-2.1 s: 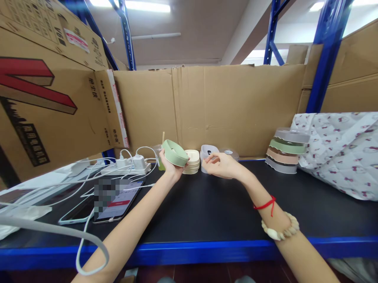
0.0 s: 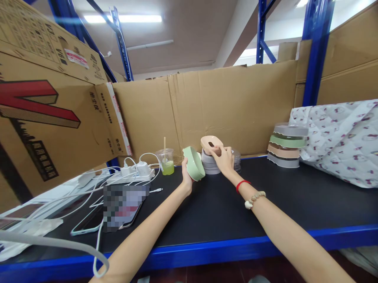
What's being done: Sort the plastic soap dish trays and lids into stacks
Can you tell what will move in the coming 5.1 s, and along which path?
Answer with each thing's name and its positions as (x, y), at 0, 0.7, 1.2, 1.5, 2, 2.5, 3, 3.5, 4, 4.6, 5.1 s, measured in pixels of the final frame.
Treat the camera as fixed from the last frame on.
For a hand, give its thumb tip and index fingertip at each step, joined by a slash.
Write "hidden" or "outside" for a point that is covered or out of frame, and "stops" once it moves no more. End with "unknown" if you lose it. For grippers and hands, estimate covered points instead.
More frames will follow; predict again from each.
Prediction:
green soap dish shell: (194, 163) (190, 156) (193, 151) (192, 152) (191, 145) (192, 146) (212, 146) stops
cream soap dish tray: hidden hidden (186, 158) (186, 158) (183, 158) (180, 158) (189, 156) (191, 158) (191, 157) stops
left hand: (185, 157)/(198, 158) (184, 152)/(193, 152) (184, 149)/(192, 151) (183, 148)/(192, 151) (179, 150)/(189, 151) (181, 150)/(189, 150) (187, 153)/(186, 155) (194, 160)/(188, 158) (189, 164)/(183, 159) (191, 166)/(189, 159) (202, 171)/(207, 168)
right hand: (211, 152)/(213, 149) (188, 165)/(187, 150) (188, 159)/(190, 151) (190, 158)/(191, 153) (186, 163)/(189, 153) (191, 161)/(191, 155) (207, 152)/(209, 149) (208, 158)/(210, 147) (209, 157)/(209, 146) (210, 154)/(210, 146) (211, 152)/(213, 143)

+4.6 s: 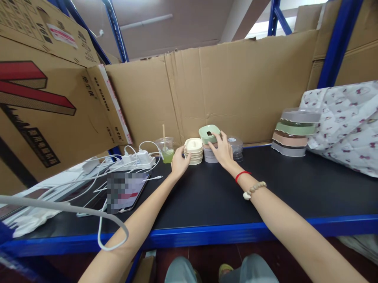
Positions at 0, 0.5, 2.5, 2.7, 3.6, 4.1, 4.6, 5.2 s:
lavender-gray soap dish shell: (300, 118) (300, 118) (317, 123) (296, 126) (202, 140) (196, 143) (196, 146) (201, 146)
clear plastic lid: (301, 112) (301, 112) (322, 121) (301, 124) (204, 135) (207, 137) (234, 141) (232, 139)
left hand: (190, 154)/(188, 148) (201, 160)/(207, 156) (218, 171)/(224, 168) (221, 169)/(221, 161) (207, 144)/(199, 139) (192, 138)/(200, 139) (190, 139)/(201, 142) (198, 140)/(201, 143)
right hand: (210, 142)/(211, 134) (211, 140)/(214, 131) (325, 121)/(317, 124) unknown

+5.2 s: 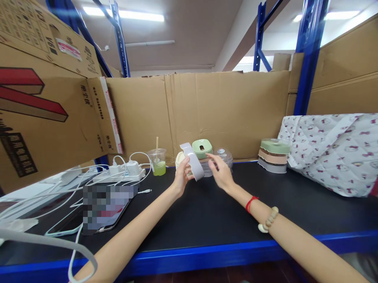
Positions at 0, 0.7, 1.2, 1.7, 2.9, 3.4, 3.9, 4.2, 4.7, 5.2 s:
lavender-gray soap dish shell: (193, 161) (200, 160) (194, 161) (190, 171) (189, 190) (189, 190) (189, 189) (191, 181) (202, 140) (201, 145)
cream soap dish tray: hidden (189, 163) (182, 162) (173, 152) (184, 159) stops
left hand: (190, 156)/(193, 158) (185, 155)/(195, 156) (182, 154)/(191, 155) (181, 159)/(172, 154) (183, 164)/(178, 161) (184, 166)/(184, 168) (173, 164)/(177, 162) (169, 166)/(175, 162) (177, 169)/(179, 159) (178, 169)/(181, 161)
right hand: (208, 161)/(204, 155) (196, 169)/(196, 161) (189, 180)/(194, 159) (192, 191)/(190, 168) (193, 201)/(191, 190) (193, 202)/(190, 189) (196, 199)/(192, 187) (199, 191)/(197, 179) (197, 153)/(202, 146) (196, 152)/(203, 140)

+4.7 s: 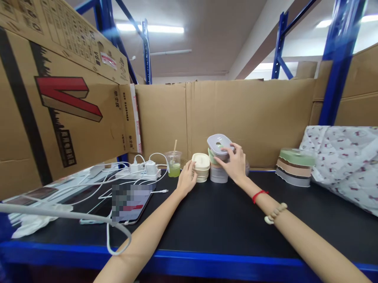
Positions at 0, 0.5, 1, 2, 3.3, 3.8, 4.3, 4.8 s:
green soap dish shell: (297, 158) (297, 158) (297, 158) (304, 161) (311, 169) (274, 173) (229, 178) (229, 190)
clear plastic lid: (298, 152) (298, 152) (298, 152) (306, 155) (317, 169) (277, 171) (231, 175) (229, 183)
left hand: (194, 172)/(196, 163) (194, 173)/(197, 164) (206, 177)/(212, 172) (210, 181)/(215, 179) (211, 183)/(217, 179) (225, 192)/(213, 161) (225, 197)/(218, 167) (221, 198)/(216, 181)
right hand: (215, 158)/(220, 151) (214, 157)/(221, 146) (280, 157)/(289, 158) (306, 163)/(298, 171) (320, 168)/(297, 165) unknown

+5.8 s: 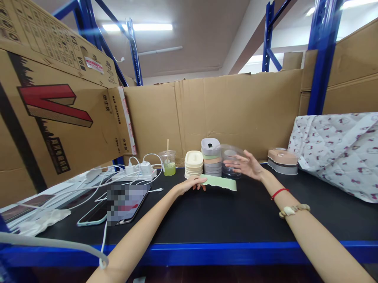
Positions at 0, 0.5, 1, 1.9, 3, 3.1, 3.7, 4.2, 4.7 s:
green soap dish shell: (219, 183) (223, 187) (223, 187) (214, 179) (213, 177) (213, 177) (216, 173) (214, 178) (215, 176)
left hand: (208, 179)/(205, 187) (215, 198)/(217, 182) (215, 197)/(216, 181) (205, 172)/(206, 178) (206, 170)/(204, 175) (205, 170)/(204, 175) (202, 167)/(205, 175) (200, 164)/(209, 178) (209, 174)/(209, 179)
right hand: (238, 150)/(225, 159) (231, 155)/(240, 149) (227, 163)/(238, 151) (212, 174)/(211, 171) (210, 172)/(206, 174) (211, 171)/(207, 174) (213, 165)/(207, 173) (213, 188)/(207, 173) (220, 189)/(211, 176)

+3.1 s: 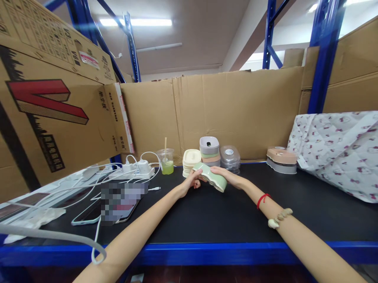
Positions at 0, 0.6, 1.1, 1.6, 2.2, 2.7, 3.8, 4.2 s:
green soap dish shell: (211, 176) (214, 172) (212, 177) (213, 175) (216, 175) (208, 186) stops
cream soap dish tray: (213, 184) (209, 180) (206, 184) (209, 187) (190, 161) (182, 153) (191, 155) (191, 154)
left hand: (203, 169)/(202, 174) (200, 165)/(203, 174) (198, 163)/(207, 177) (207, 173)/(207, 178) (188, 163)/(188, 163) (193, 161)/(184, 158) (187, 162)/(182, 154) (188, 165)/(184, 159)
right hand: (209, 170)/(205, 172) (212, 164)/(205, 172) (211, 188)/(205, 172) (218, 189)/(209, 175) (221, 188)/(211, 178) (224, 197)/(216, 185) (222, 195)/(212, 185) (221, 195)/(212, 185)

